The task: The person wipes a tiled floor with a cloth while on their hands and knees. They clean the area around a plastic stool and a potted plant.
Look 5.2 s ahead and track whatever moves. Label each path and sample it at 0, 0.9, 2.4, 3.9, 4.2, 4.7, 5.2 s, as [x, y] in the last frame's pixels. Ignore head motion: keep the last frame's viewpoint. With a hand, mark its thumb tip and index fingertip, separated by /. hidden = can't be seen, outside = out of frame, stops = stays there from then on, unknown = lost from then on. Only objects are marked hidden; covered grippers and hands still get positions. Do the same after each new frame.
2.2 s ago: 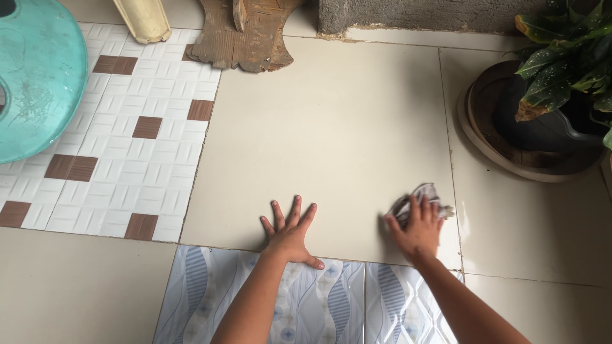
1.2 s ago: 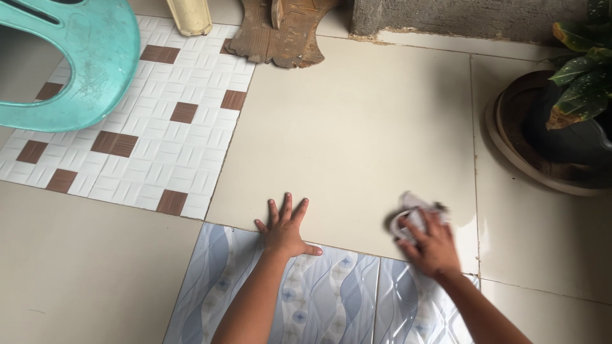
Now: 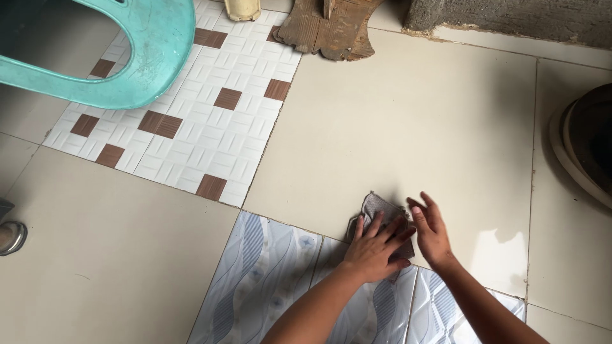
gray cleaning cloth: [382, 225] [360, 214] [318, 152] [345, 112] [368, 161] [377, 129] [340, 98]
left hand: [406, 266]/[408, 226] [378, 244]/[375, 210] [338, 175]/[331, 149] [370, 130]/[357, 107] [380, 185]/[378, 157] [397, 151]/[388, 126] [361, 115]/[350, 93]
right hand: [418, 209]/[421, 192] [404, 241]/[428, 204] [415, 177]/[419, 168] stops

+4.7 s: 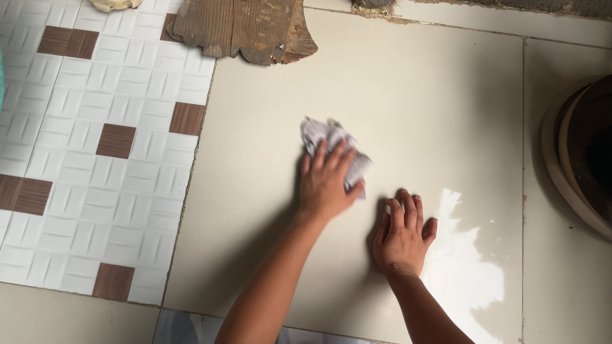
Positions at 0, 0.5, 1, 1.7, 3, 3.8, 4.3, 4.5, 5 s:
gray cleaning cloth: [335, 153] [283, 113] [309, 149] [313, 110] [393, 155] [283, 157] [267, 195] [163, 206] [330, 180]
left hand: [362, 182]/[349, 148] [313, 135]/[296, 105] [324, 189]/[325, 151] [332, 142]/[330, 112] [401, 192]/[410, 165] [321, 171]/[301, 146] [296, 224]/[286, 193] [210, 211]/[185, 190] [363, 206]/[348, 175]
right hand: [388, 219]/[388, 202] [386, 218]/[386, 202] [381, 218]/[383, 203] [382, 220]/[383, 202] [386, 220]/[390, 201] [393, 217]/[395, 200] [398, 216]/[399, 200] stops

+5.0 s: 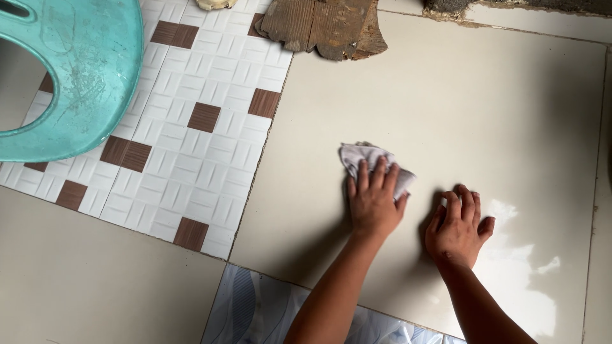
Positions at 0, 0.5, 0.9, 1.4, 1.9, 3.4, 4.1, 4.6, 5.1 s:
gray cleaning cloth: [376, 167] [231, 193] [291, 186] [382, 194] [481, 216] [551, 209] [467, 235] [558, 247] [568, 220]
left hand: [406, 194]/[394, 164] [266, 207]/[250, 185] [327, 197]/[305, 176] [406, 232]/[403, 188] [390, 237]/[379, 198] [434, 238]/[431, 201] [424, 226]/[430, 200] stops
right hand: [443, 209]/[445, 194] [443, 208]/[445, 195] [436, 210]/[440, 188] [420, 207]/[430, 185] [458, 239]/[458, 213] [510, 213]/[535, 190] [435, 249]/[452, 221] [508, 236]/[556, 225] [521, 214]/[566, 196]

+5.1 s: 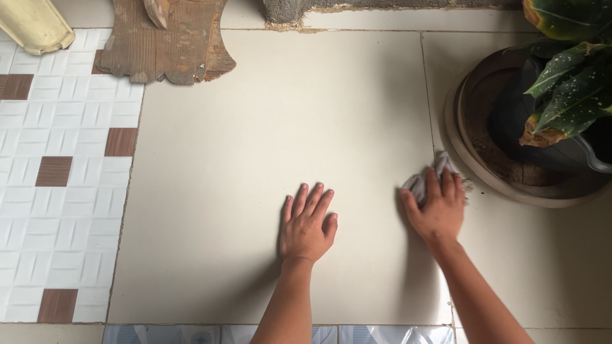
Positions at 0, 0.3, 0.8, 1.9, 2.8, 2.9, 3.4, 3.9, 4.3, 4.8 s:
gray cleaning cloth: [435, 182] [386, 207] [357, 205] [331, 148] [391, 111] [411, 80] [372, 118] [343, 141] [335, 66] [365, 80]
left hand: [332, 215]/[330, 192] [325, 212]/[327, 188] [327, 211]/[318, 183] [337, 213]/[310, 182] [334, 212]/[311, 181] [334, 217]/[312, 188] [335, 212]/[312, 182] stops
right hand: [402, 187]/[430, 163] [370, 240]/[365, 215] [349, 240]/[340, 213] [323, 181]/[315, 155] [382, 134]/[378, 112] [393, 94]/[400, 74] [369, 140]/[361, 118] [341, 165]/[328, 148] [320, 85]/[320, 65] [356, 101]/[354, 79]

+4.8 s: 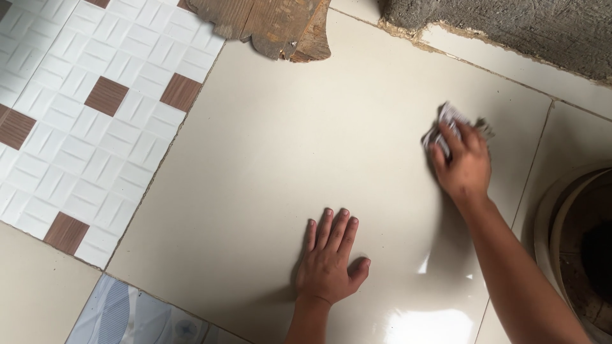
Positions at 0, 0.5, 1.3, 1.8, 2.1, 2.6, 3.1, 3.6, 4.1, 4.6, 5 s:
gray cleaning cloth: [454, 131] [385, 185] [429, 165] [454, 181] [385, 240] [389, 231] [398, 222] [441, 235] [350, 226] [322, 220] [343, 147]
left hand: [363, 260]/[352, 219] [364, 261]/[352, 216] [366, 257]/[350, 214] [360, 252]/[348, 213] [349, 246]/[349, 212] [344, 250]/[350, 214] [342, 253]/[312, 210] [282, 288]/[255, 227] [273, 266]/[258, 227] [264, 257]/[259, 225] [264, 256]/[260, 224]
right hand: [432, 148]/[441, 125] [376, 219]/[370, 197] [405, 178]/[417, 157] [426, 197]/[438, 176] [368, 270]/[371, 242] [366, 260]/[370, 234] [367, 238]/[379, 215] [407, 233]/[425, 218] [337, 257]/[334, 229] [312, 256]/[308, 229] [317, 165]/[326, 142]

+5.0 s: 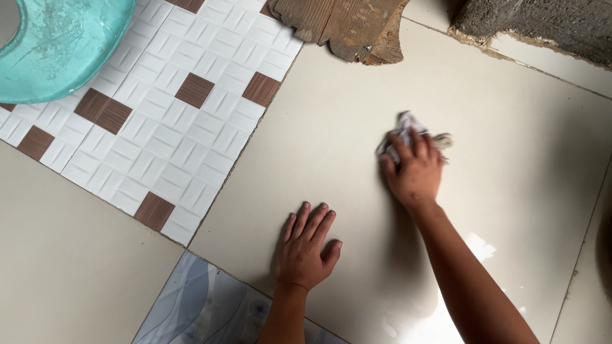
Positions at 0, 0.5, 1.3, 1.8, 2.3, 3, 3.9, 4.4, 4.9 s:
gray cleaning cloth: [412, 140] [444, 128] [375, 106] [436, 154] [359, 223] [204, 223] [291, 219] outside outside
left hand: [335, 241]/[332, 212] [335, 241]/[331, 212] [333, 241]/[324, 207] [324, 232]/[319, 201] [349, 259]/[346, 216] [240, 234]/[231, 210] [321, 235]/[315, 211] outside/[468, 310] outside/[466, 319]
right hand: [384, 157]/[394, 136] [414, 141]/[425, 120] [354, 133]/[353, 113] [409, 167]/[416, 149] [428, 249]/[424, 224] [471, 324]/[484, 301] outside/[514, 337] outside outside

